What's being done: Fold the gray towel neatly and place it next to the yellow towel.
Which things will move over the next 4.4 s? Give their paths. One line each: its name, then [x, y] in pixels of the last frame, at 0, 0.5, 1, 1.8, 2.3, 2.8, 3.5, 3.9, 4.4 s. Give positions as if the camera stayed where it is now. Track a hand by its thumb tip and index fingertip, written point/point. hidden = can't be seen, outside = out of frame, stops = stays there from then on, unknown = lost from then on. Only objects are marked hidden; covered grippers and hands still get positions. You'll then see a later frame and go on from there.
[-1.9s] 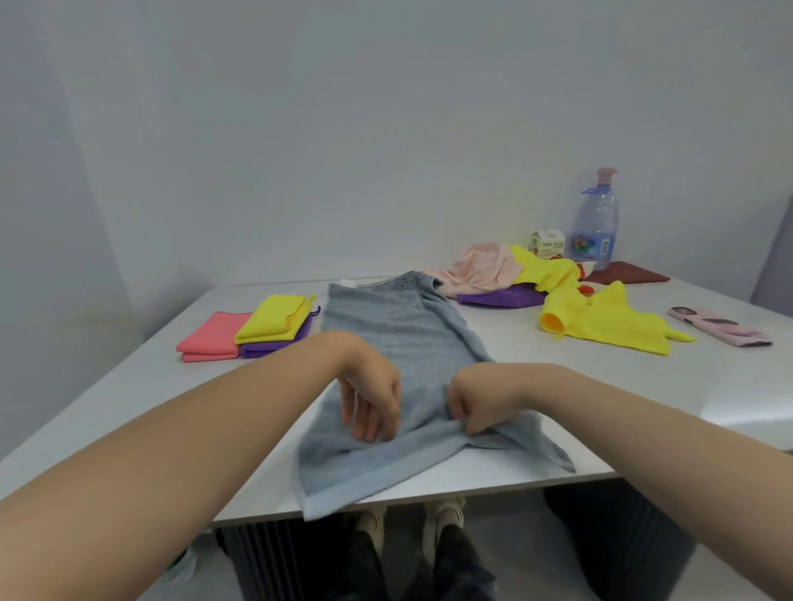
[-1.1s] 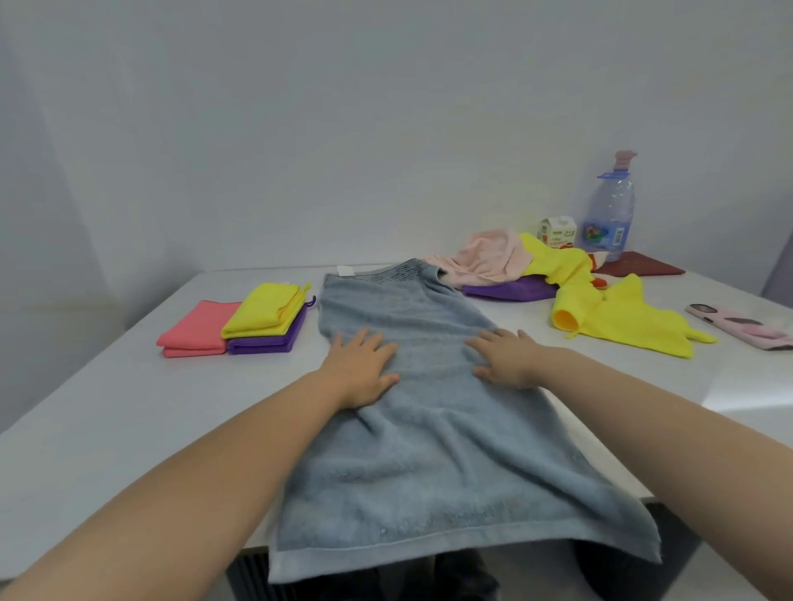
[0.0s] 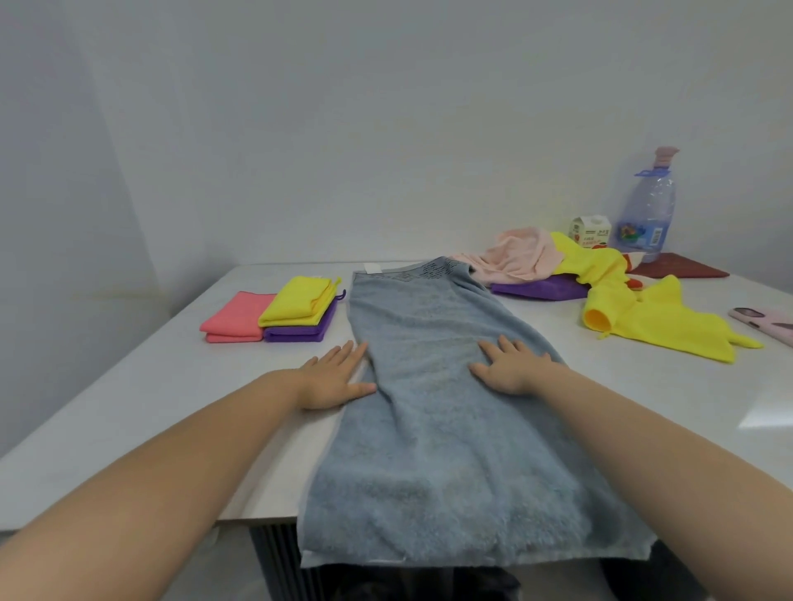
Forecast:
gray towel: [440, 397] [439, 399] [431, 368] [425, 351] [434, 340] [436, 336] [441, 274] [437, 327] [450, 397]
left hand: [375, 384]/[364, 339] [409, 370]/[401, 345] [410, 317]/[403, 300] [375, 267]/[375, 249] [377, 276]/[374, 279] [380, 242]/[386, 247] [380, 150]/[386, 154] [383, 199]/[385, 211] [367, 302]/[375, 314]
right hand: [470, 362]/[482, 340] [455, 362]/[460, 352] [456, 304]/[462, 298] [437, 279]/[444, 273] [473, 252]/[471, 252] [486, 253]/[483, 261] [476, 147]/[483, 156] [486, 209]/[485, 211] [511, 282]/[520, 288]

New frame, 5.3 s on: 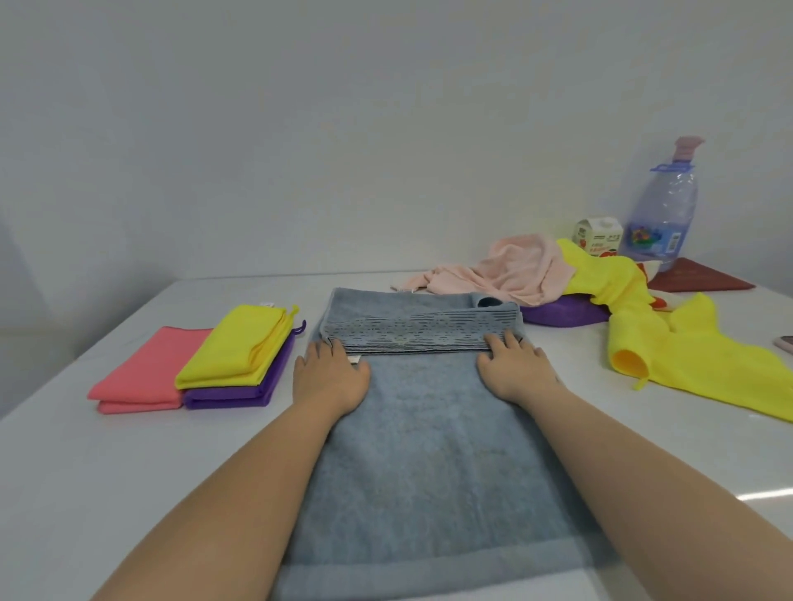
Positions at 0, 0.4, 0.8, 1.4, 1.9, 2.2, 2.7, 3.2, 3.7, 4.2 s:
gray towel: [431, 421] [436, 422] [448, 444] [448, 458] [430, 426] [430, 431] [423, 429] [423, 379] [422, 368] [424, 386]
left hand: [361, 356]/[333, 335] [356, 343]/[351, 333] [305, 411]/[308, 400] [320, 520]/[338, 505] [352, 479]/[374, 427] [379, 371]/[370, 386] [359, 335]/[360, 314] [386, 322]/[380, 284] [414, 416]/[403, 378] [343, 387]/[355, 387]
right hand: [484, 350]/[487, 333] [517, 330]/[514, 311] [592, 390]/[582, 381] [610, 500]/[600, 491] [564, 464]/[517, 417] [495, 395]/[481, 390] [479, 327]/[467, 314] [460, 300]/[460, 264] [447, 415]/[459, 388] [525, 378]/[516, 377]

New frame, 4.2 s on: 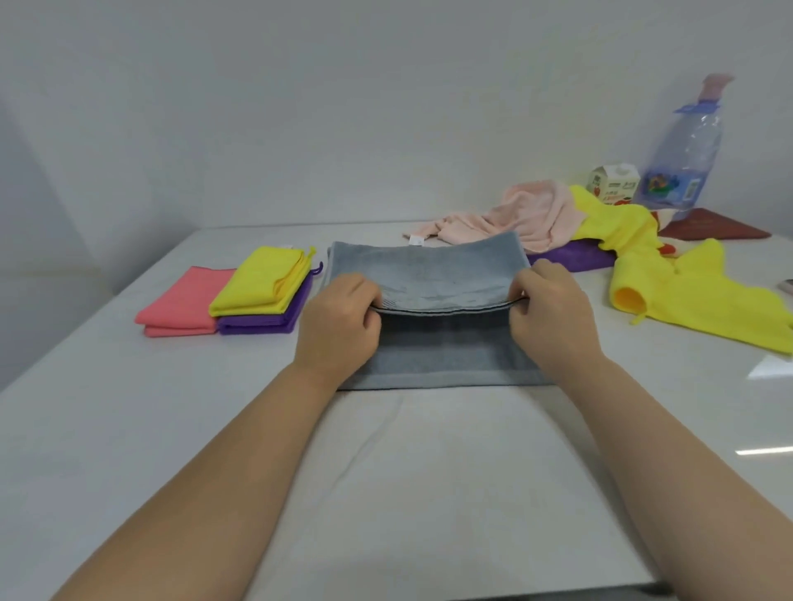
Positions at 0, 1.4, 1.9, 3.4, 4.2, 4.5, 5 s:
gray towel: [434, 312] [428, 325] [431, 312] [436, 373] [458, 397] [470, 395] [462, 380]
left hand: [361, 309]/[371, 310] [365, 391]/[395, 401] [393, 378]/[396, 375] [392, 296]/[370, 272] [421, 332]/[423, 297] [414, 310]/[401, 303] [424, 331]/[421, 294]
right hand: [526, 304]/[518, 304] [541, 371]/[532, 376] [543, 363]/[533, 361] [475, 287]/[486, 270] [485, 289]/[490, 264] [527, 309]/[549, 301] [522, 322]/[521, 314]

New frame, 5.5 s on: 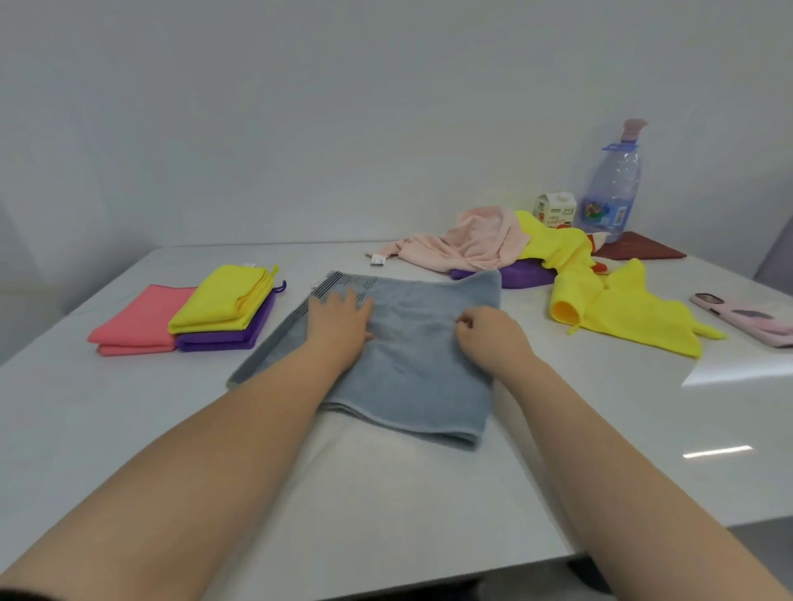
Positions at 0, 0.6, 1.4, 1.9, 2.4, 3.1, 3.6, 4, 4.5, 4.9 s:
gray towel: [394, 353] [388, 338] [390, 340] [402, 345] [414, 357] [432, 380] [425, 382] [430, 426] [418, 429] [410, 363]
left hand: [368, 329]/[364, 293] [388, 363]/[399, 357] [364, 372]/[395, 355] [406, 380]/[409, 348] [412, 367]/[406, 336] [436, 374]/[420, 340] [441, 375]/[418, 356] [370, 324]/[374, 320] [332, 312]/[307, 303] [311, 253]/[313, 253]
right hand: [466, 318]/[463, 330] [418, 419]/[419, 383] [519, 401]/[503, 382] [476, 376]/[486, 388] [486, 357]/[498, 336] [477, 359]/[480, 338] [500, 339]/[507, 304] [485, 328]/[495, 305] [499, 310]/[509, 309] [501, 244]/[494, 241]

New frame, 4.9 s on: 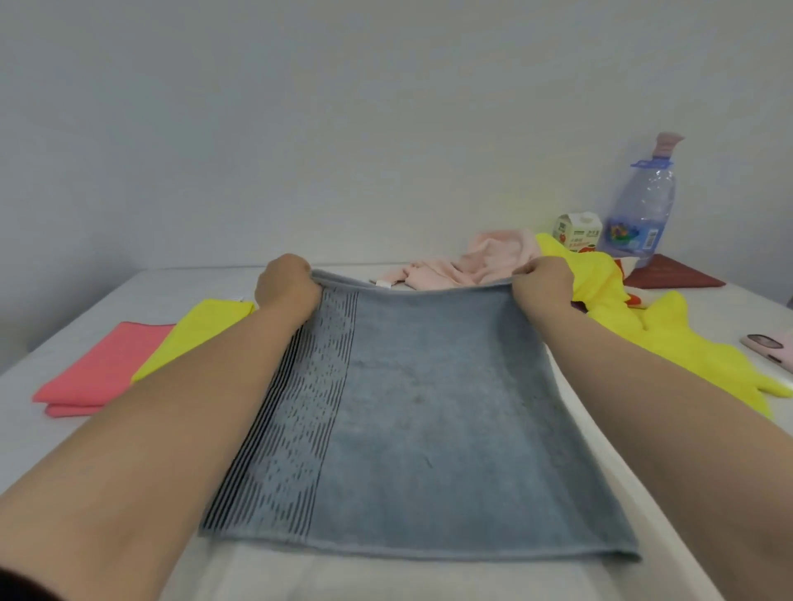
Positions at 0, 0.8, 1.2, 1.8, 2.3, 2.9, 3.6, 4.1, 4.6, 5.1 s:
gray towel: [419, 419] [416, 399] [422, 405] [415, 409] [424, 407] [421, 423] [425, 444] [427, 445] [385, 488] [415, 496]
left hand: [306, 288]/[309, 288] [278, 411]/[290, 400] [272, 419]/[282, 411] [285, 442]/[305, 445] [291, 452]/[307, 449] [384, 418]/[364, 412] [372, 408]/[357, 370] [350, 406]/[325, 380] [336, 391]/[318, 369] [377, 382]/[378, 355]
right hand: [526, 280]/[517, 276] [567, 406]/[541, 391] [581, 412]/[562, 408] [538, 430]/[525, 414] [557, 425]/[539, 419] [479, 396]/[498, 423] [449, 399]/[464, 367] [518, 393]/[533, 373] [424, 428]/[416, 387] [449, 375]/[444, 376]

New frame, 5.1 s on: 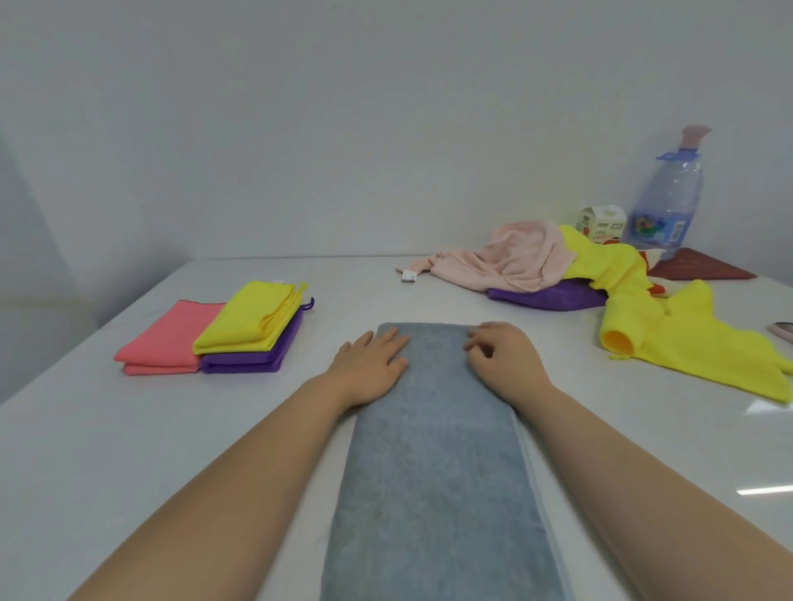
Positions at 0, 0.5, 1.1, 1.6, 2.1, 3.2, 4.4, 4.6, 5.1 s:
gray towel: [440, 459] [445, 441] [443, 428] [437, 416] [439, 431] [437, 402] stops
left hand: [405, 355]/[405, 332] [382, 329]/[365, 303] [388, 322]/[352, 307] [365, 310]/[372, 299] [369, 352]/[372, 344] [374, 323]/[390, 307] [376, 332]/[387, 321] [388, 346]/[387, 339] [396, 347]/[391, 319]
right hand: [472, 348]/[468, 350] [464, 335]/[474, 330] [473, 323]/[464, 298] [482, 311]/[476, 300] [487, 353]/[473, 345] [480, 327]/[463, 312] [469, 335]/[458, 324] [471, 342]/[454, 334] [452, 344]/[453, 321]

